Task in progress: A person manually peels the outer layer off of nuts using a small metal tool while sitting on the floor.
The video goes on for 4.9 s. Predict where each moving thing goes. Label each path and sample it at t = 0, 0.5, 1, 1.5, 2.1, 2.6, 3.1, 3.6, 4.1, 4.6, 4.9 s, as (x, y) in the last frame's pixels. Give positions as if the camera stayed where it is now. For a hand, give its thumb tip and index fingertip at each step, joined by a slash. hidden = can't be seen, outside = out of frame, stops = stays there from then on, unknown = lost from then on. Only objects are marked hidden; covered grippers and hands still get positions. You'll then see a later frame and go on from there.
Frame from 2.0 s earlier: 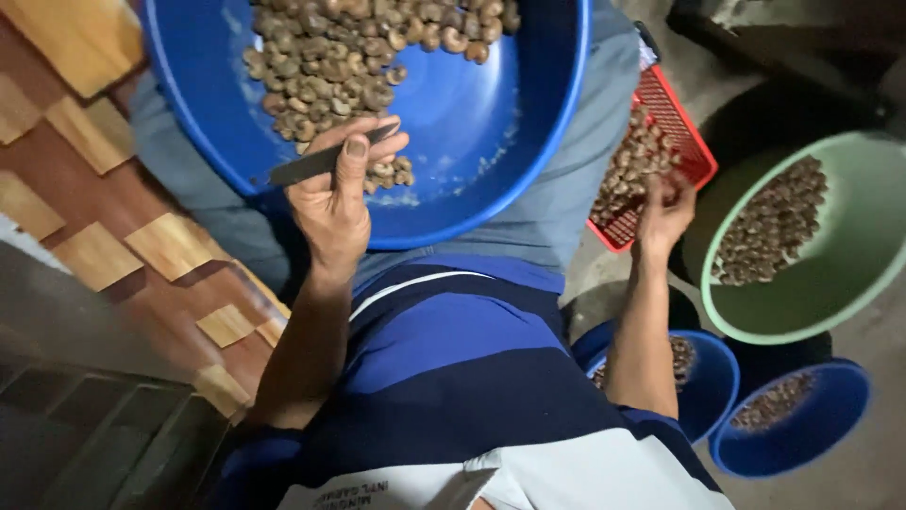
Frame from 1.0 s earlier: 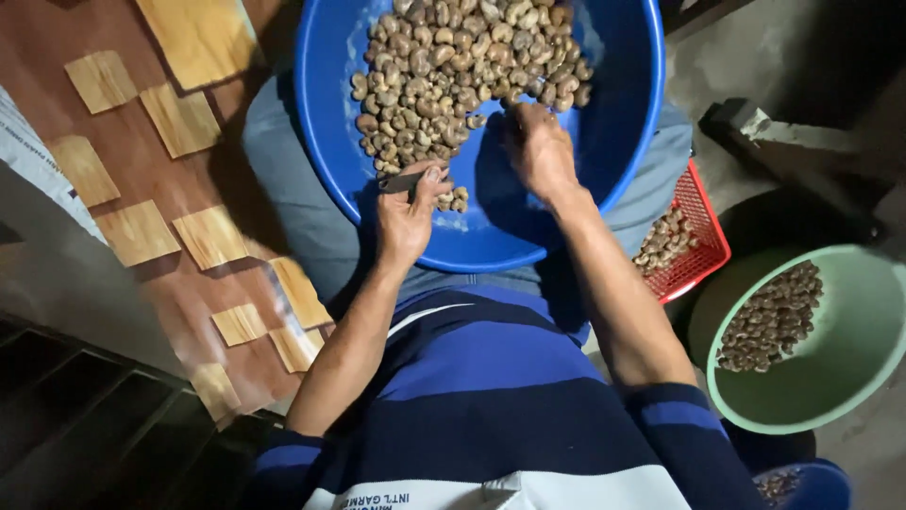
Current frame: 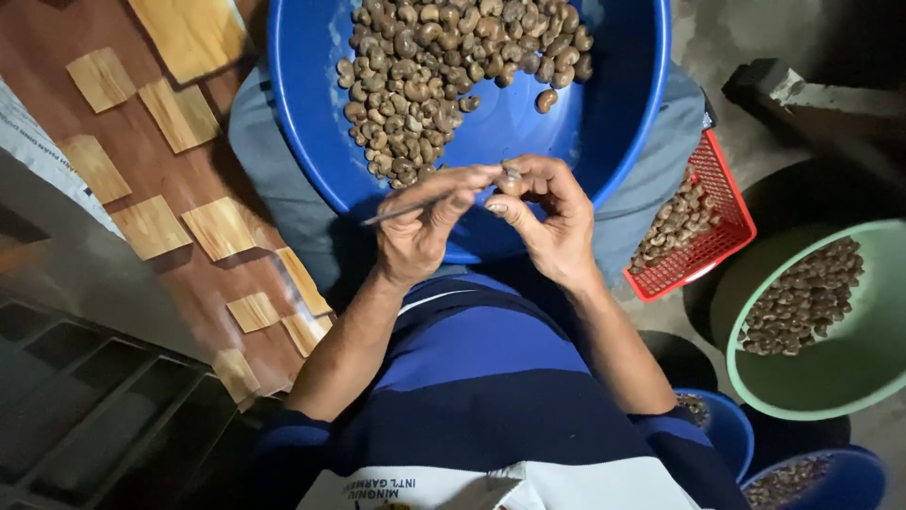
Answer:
small dark metal peeling knife: (422, 204) (438, 217) (432, 211) (440, 216) (427, 212) (441, 213) (441, 224) (430, 212) (429, 208) (450, 220) (445, 216)
left hand: (476, 193)/(489, 179) (489, 202)/(497, 188) (492, 200)/(502, 186) (487, 204)/(501, 187) (481, 197)/(490, 180) (484, 198)/(499, 179) (480, 200)/(492, 179) (471, 191)/(484, 172) (477, 197)/(488, 179) (495, 209)/(507, 194) (488, 202)/(501, 187)
right hand: (493, 202)/(511, 164) (498, 194)/(513, 170) (502, 193)/(513, 158) (511, 199)/(512, 162) (508, 200)/(515, 171) (527, 185)/(507, 170) (526, 178)/(501, 157) (515, 190)/(509, 162) (510, 195)/(511, 167) (511, 190)/(518, 158) (504, 194)/(509, 168)

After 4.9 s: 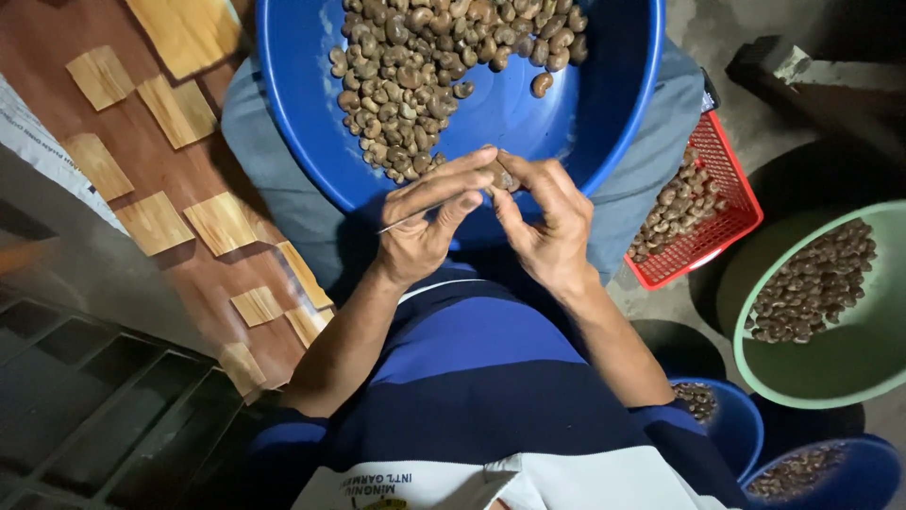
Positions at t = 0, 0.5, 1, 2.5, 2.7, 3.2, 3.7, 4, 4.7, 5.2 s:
small dark metal peeling knife: (435, 207) (430, 198) (436, 208) (428, 202) (419, 196) (433, 201) (409, 181) (423, 162) (410, 170) (399, 172)
brown cashew nut: (504, 174) (502, 169) (504, 167) (499, 165) (499, 168) (495, 163) (556, 163) hidden hidden hidden
left hand: (478, 191)/(490, 176) (472, 184)/(483, 166) (478, 190)/(490, 170) (478, 192)/(489, 173) (471, 185)/(484, 167) (483, 193)/(490, 175) (458, 163)/(471, 152) (458, 149)/(471, 140) (442, 164)/(450, 148) (428, 168)/(440, 151)
right hand: (495, 183)/(499, 156) (499, 183)/(498, 146) (493, 180)/(509, 148) (503, 189)/(516, 151) (499, 188)/(511, 149) (491, 191)/(510, 153) (544, 171)/(563, 150) (719, 194)/(743, 191) (531, 92)/(541, 50) (527, 99)/(527, 70)

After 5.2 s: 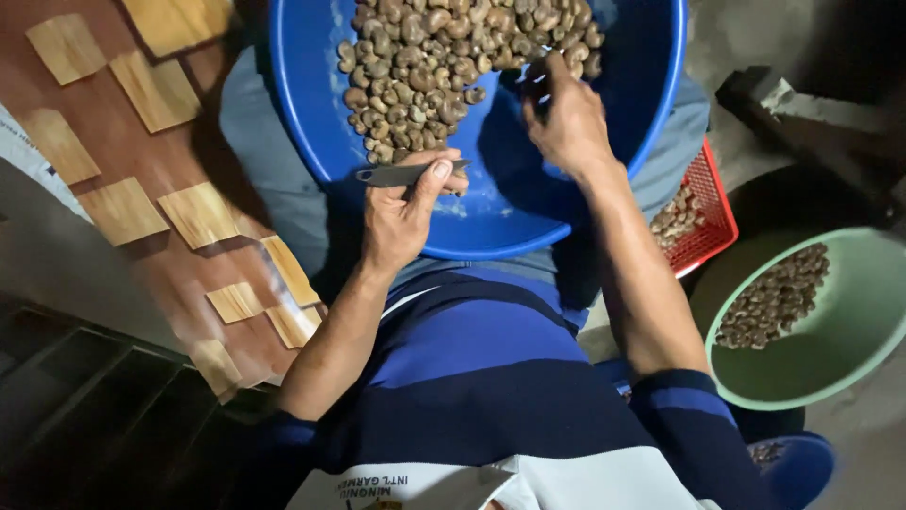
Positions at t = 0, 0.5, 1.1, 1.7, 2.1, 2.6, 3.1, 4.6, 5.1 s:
small dark metal peeling knife: (411, 173) (427, 193) (447, 200) (440, 194) (442, 197) (445, 203) (452, 210) stops
brown cashew nut: hidden (510, 146) (516, 164) (511, 172) (513, 170) (510, 171) (515, 169) (517, 178) (520, 179)
left hand: (442, 171)/(453, 155) (476, 183)/(489, 162) (491, 189)/(509, 172) (488, 185)/(501, 168) (484, 188)/(502, 169) (489, 189)/(505, 171) (496, 191)/(507, 173) (497, 201)/(512, 184) (493, 197)/(512, 180)
right hand: (534, 106)/(537, 77) (509, 159)/(521, 131) (510, 179)/(526, 151) (504, 187)/(518, 160) (514, 185)/(530, 159) (505, 187)/(523, 160) (517, 185)/(531, 159) (515, 199)/(522, 157) (513, 202)/(521, 159)

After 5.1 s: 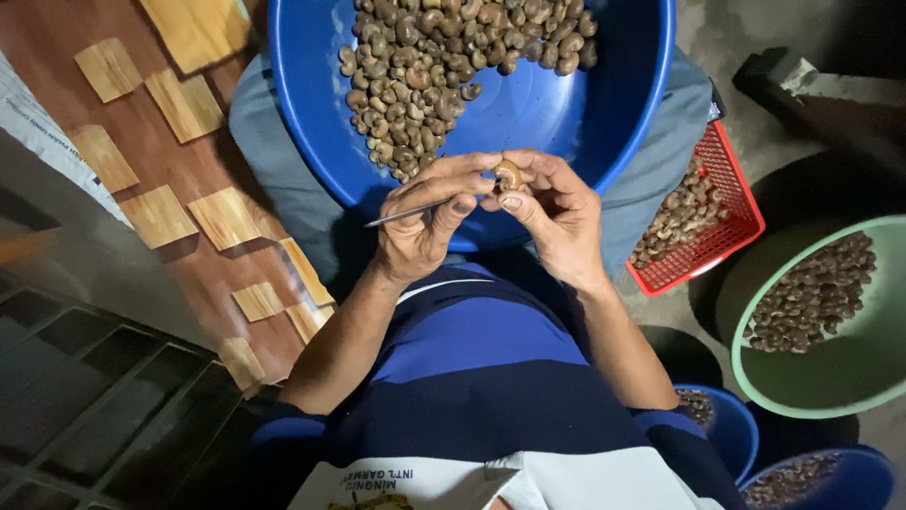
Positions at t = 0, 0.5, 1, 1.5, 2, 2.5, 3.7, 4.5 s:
right hand: (500, 197)/(507, 154) (504, 196)/(509, 155) (500, 203)/(507, 160) (503, 196)/(514, 161) (496, 197)/(512, 162) (500, 198)/(515, 158) (502, 190)/(518, 163) (491, 198)/(515, 174)

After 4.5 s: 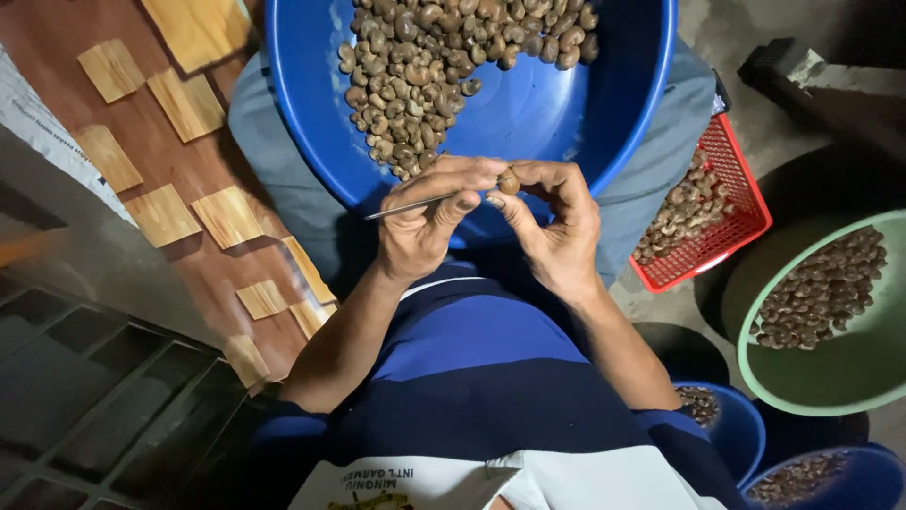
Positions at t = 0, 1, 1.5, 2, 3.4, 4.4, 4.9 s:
small dark metal peeling knife: (428, 201) (425, 191) (445, 205) (436, 198) (376, 152) (368, 187) (406, 207)
left hand: (475, 193)/(492, 179) (471, 183)/(489, 168) (488, 196)/(503, 181) (482, 188)/(498, 174) (405, 144)/(415, 124) (400, 175)/(413, 161) (453, 188)/(468, 167)
right hand: (490, 195)/(514, 171) (499, 193)/(515, 168) (508, 179)/(523, 165) (507, 186)/(521, 165) (726, 152)/(732, 146) (460, 115)/(457, 104) (495, 182)/(493, 152)

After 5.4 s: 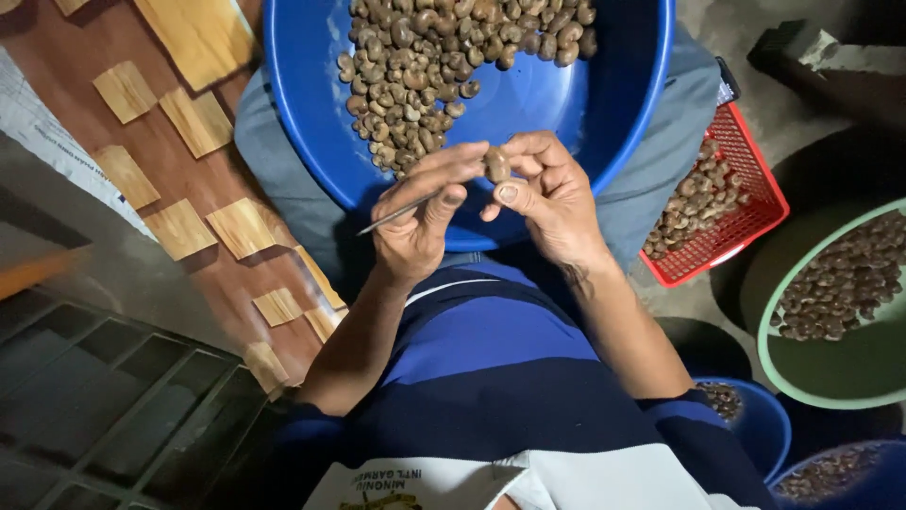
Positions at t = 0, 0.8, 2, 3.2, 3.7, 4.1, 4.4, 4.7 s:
right hand: (500, 187)/(507, 146) (501, 186)/(497, 139) (483, 193)/(501, 150) (491, 192)/(496, 168) (502, 185)/(507, 164) (502, 186)/(514, 163) (499, 187)/(512, 164) (508, 183)/(514, 162)

